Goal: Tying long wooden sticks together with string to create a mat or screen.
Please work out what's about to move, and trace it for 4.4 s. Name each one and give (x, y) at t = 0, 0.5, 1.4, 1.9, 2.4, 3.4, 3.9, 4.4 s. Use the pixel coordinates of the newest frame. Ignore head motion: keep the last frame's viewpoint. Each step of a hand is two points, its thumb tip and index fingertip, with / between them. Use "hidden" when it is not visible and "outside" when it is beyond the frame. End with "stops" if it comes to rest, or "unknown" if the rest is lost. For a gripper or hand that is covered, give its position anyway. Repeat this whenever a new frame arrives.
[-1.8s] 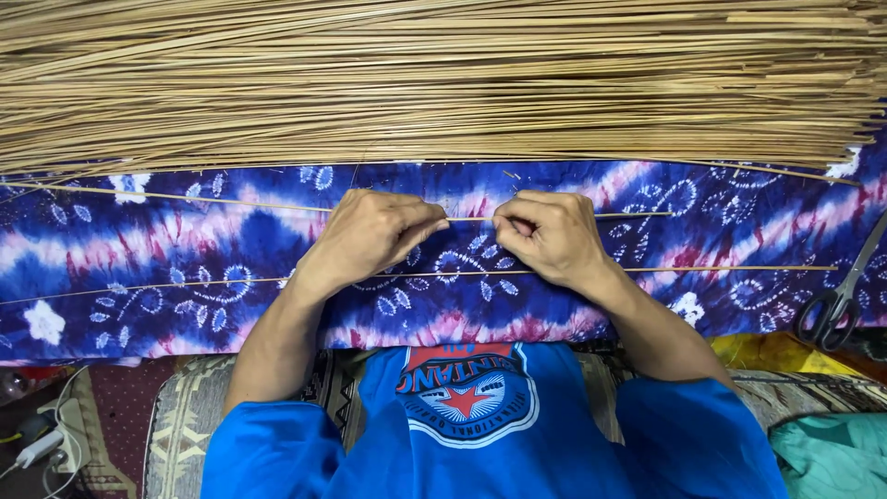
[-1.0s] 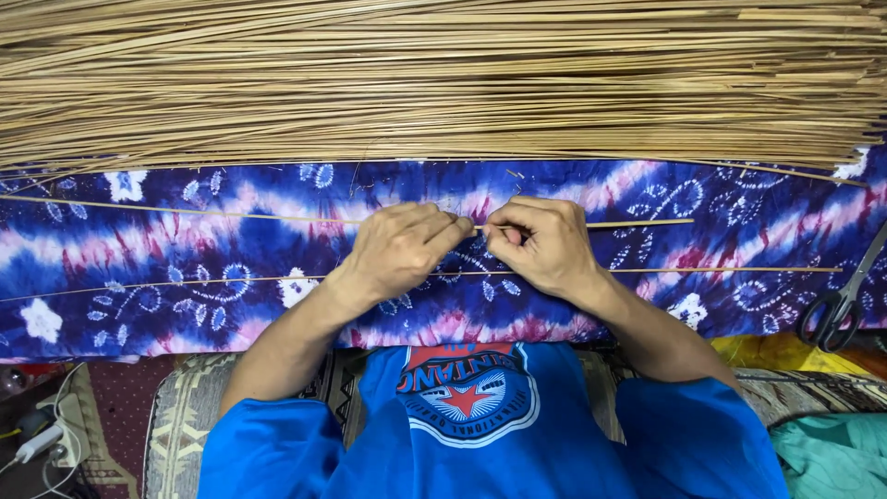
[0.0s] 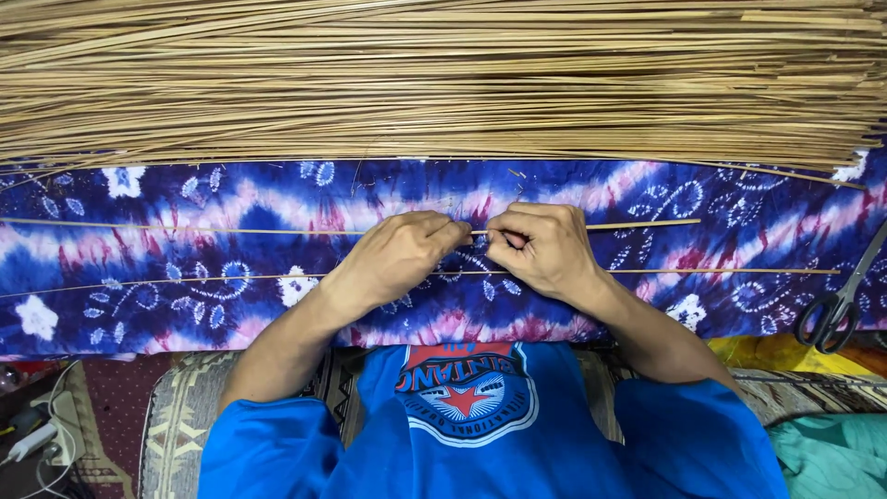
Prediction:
long thin wooden stick: (480, 233) (480, 234) (479, 233) (472, 229) (471, 228) (446, 217) (448, 220) (467, 221)
left hand: (459, 231)/(454, 234) (464, 238)/(471, 220) (463, 239)/(464, 241) (450, 237)/(450, 239) (449, 234)/(446, 237) (416, 223)/(417, 222) (423, 228)/(422, 228) (451, 234)/(458, 225)
right hand: (491, 230)/(492, 240) (487, 234)/(501, 246) (490, 234)/(501, 245) (491, 232)/(492, 239) (489, 233)/(495, 238) (512, 220)/(518, 225) (496, 220)/(505, 227) (503, 222)/(506, 227)

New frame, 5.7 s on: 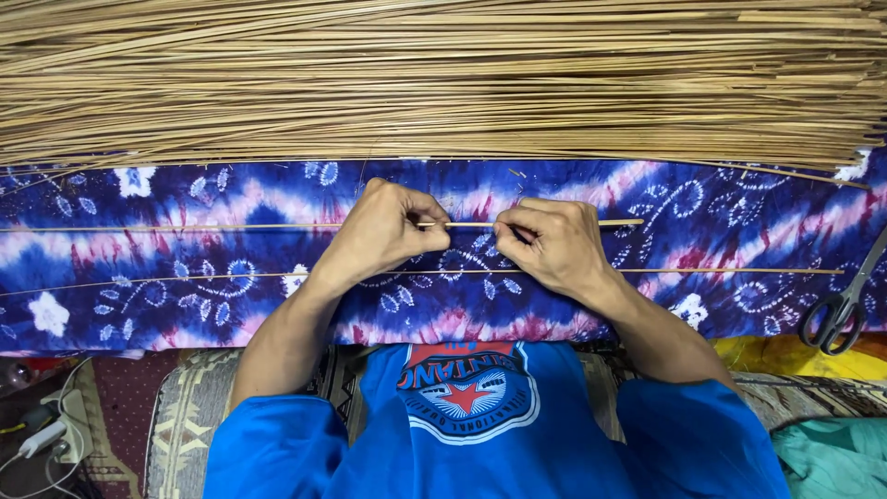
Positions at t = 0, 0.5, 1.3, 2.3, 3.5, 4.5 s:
long thin wooden stick: (457, 225) (458, 225) (439, 207) (471, 212) (451, 211) (448, 218)
left hand: (443, 233)/(443, 234) (438, 236)/(441, 236) (414, 208)/(433, 202) (456, 211)/(449, 218) (432, 213)/(432, 215) (431, 222)/(430, 226)
right hand: (499, 226)/(501, 233) (499, 224)/(502, 232) (515, 213)/(519, 219) (490, 219)/(496, 216) (503, 214)/(504, 213) (501, 220)/(496, 222)

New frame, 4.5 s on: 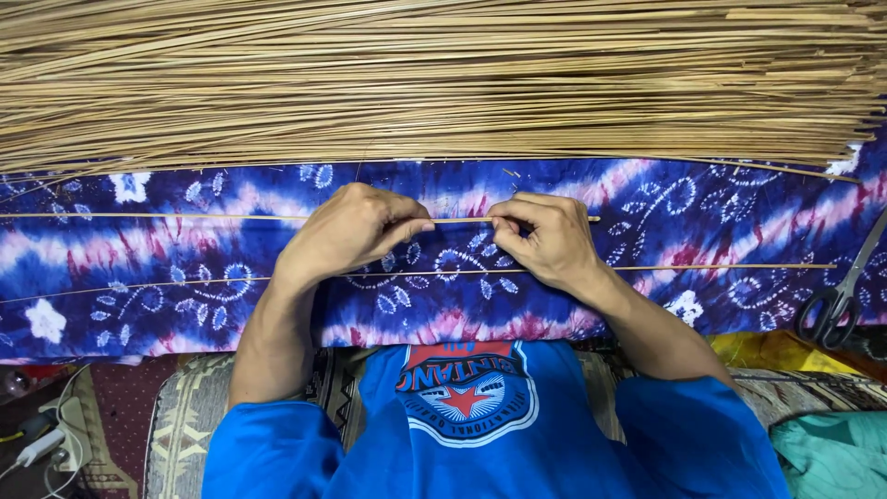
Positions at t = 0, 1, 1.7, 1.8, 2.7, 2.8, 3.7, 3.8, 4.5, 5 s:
long thin wooden stick: (443, 220) (408, 212) (457, 220) (453, 219) (450, 224) (450, 223) (441, 211) (437, 207) (444, 218) (443, 213)
left hand: (426, 224)/(425, 228) (375, 216)/(375, 221) (438, 227)/(437, 231) (432, 225)/(431, 229) (433, 229)/(432, 231) (431, 227)/(430, 228) (423, 216)/(422, 217) (417, 212)/(419, 213) (426, 223)/(429, 223) (426, 221)/(427, 224)
right hand: (497, 221)/(491, 224) (508, 210)/(505, 211) (489, 222)/(500, 225) (496, 220)/(495, 224) (496, 226)/(493, 228) (496, 223)/(489, 224) (521, 181)/(521, 184) (534, 169)/(541, 188) (491, 222)/(488, 221) (490, 208)/(491, 212)

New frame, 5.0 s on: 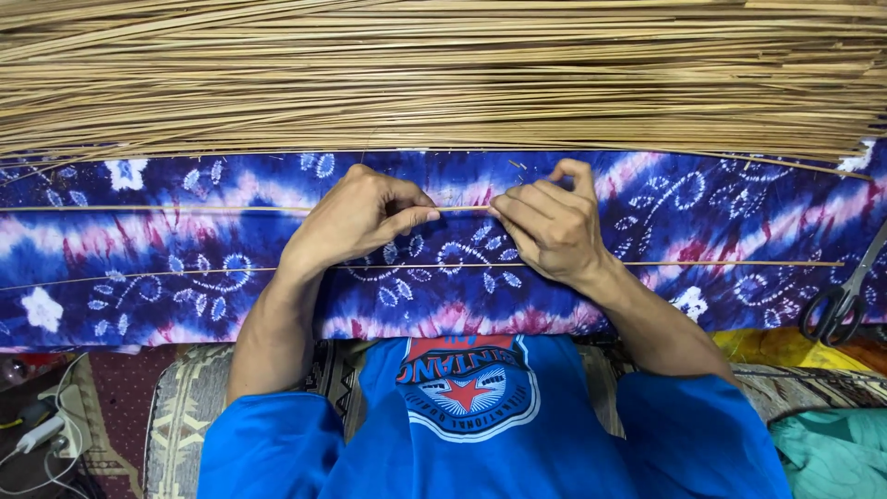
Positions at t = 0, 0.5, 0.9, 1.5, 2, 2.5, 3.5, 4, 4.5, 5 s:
long thin wooden stick: (446, 208) (445, 205) (434, 203) (431, 206) (436, 205) (435, 197) (468, 198) (483, 205) (457, 204) (442, 202)
left hand: (429, 215)/(429, 219) (427, 211)/(427, 214) (410, 210)/(409, 210) (408, 212)/(408, 212) (418, 214)/(414, 209) (417, 204)/(412, 202) (461, 207)/(459, 192) (467, 204)/(467, 204) (446, 185)/(448, 184) (413, 167)/(410, 167)
right hand: (494, 203)/(494, 207) (518, 178)/(518, 183) (626, 129)/(620, 128) (542, 184)/(548, 179) (535, 214)/(536, 211) (567, 183)/(580, 188) (515, 205)/(509, 198) (513, 211)/(507, 206) (519, 214)/(512, 210) (523, 214)/(518, 208)

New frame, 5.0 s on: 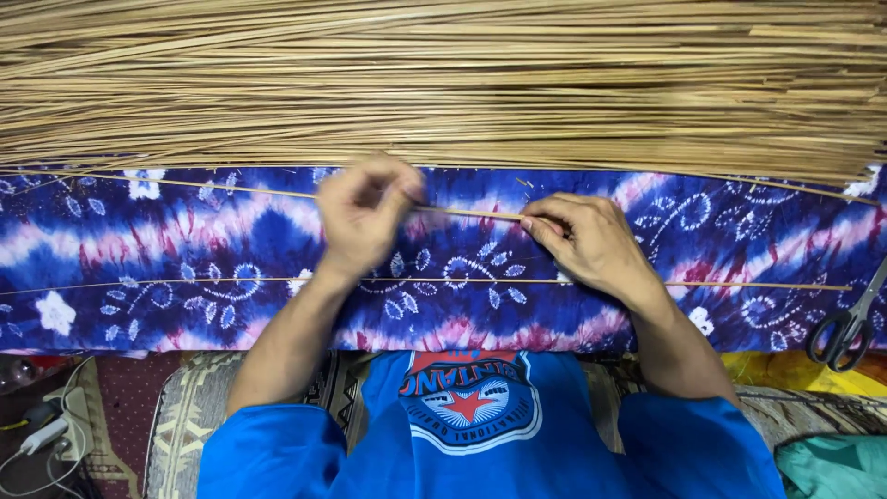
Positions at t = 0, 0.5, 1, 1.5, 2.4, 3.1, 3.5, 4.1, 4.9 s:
long thin wooden stick: (450, 211) (472, 218) (406, 194) (412, 182) (425, 180) (403, 179) (394, 186) (408, 187) (469, 192)
left hand: (423, 176)/(421, 175) (470, 191)/(476, 171) (393, 137)/(383, 155) (406, 193)/(397, 158) (405, 181)/(404, 179) (380, 152)/(376, 151) (342, 121)/(346, 171) (391, 154)/(371, 137) (437, 194)/(438, 197)
right hand: (529, 225)/(525, 218) (525, 232)/(517, 222) (553, 215)/(550, 204) (578, 200)/(577, 197) (588, 199)/(580, 204) (591, 198)/(591, 190) (592, 200)/(592, 192) (594, 199)/(595, 189) (555, 195)/(554, 190)

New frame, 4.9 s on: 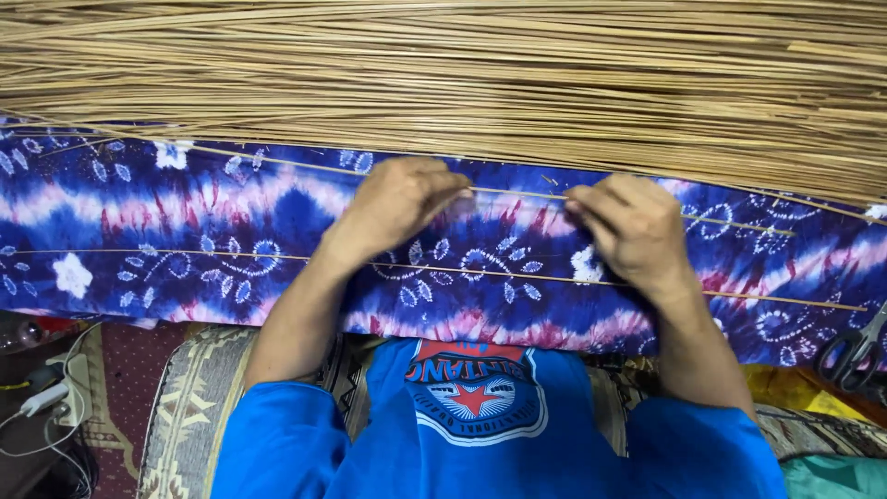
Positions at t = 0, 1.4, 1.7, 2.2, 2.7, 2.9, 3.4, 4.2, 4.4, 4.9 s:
long thin wooden stick: (492, 191) (507, 213) (504, 215) (511, 217) (514, 219) (515, 221) (516, 223) (507, 222) stops
left hand: (461, 191)/(461, 193) (485, 218)/(480, 217) (473, 218)/(480, 220) (489, 222)/(475, 221) (477, 225)/(481, 219) (477, 227)/(484, 218) (482, 218)/(492, 221) (487, 194)/(477, 197) (484, 219)/(489, 215) (484, 234)/(475, 232)
right hand: (577, 201)/(577, 196) (544, 217)/(542, 217) (545, 222)/(541, 221) (543, 223)/(541, 225) (547, 223)/(545, 224) (544, 224)/(545, 226) (541, 226)/(542, 229) stops

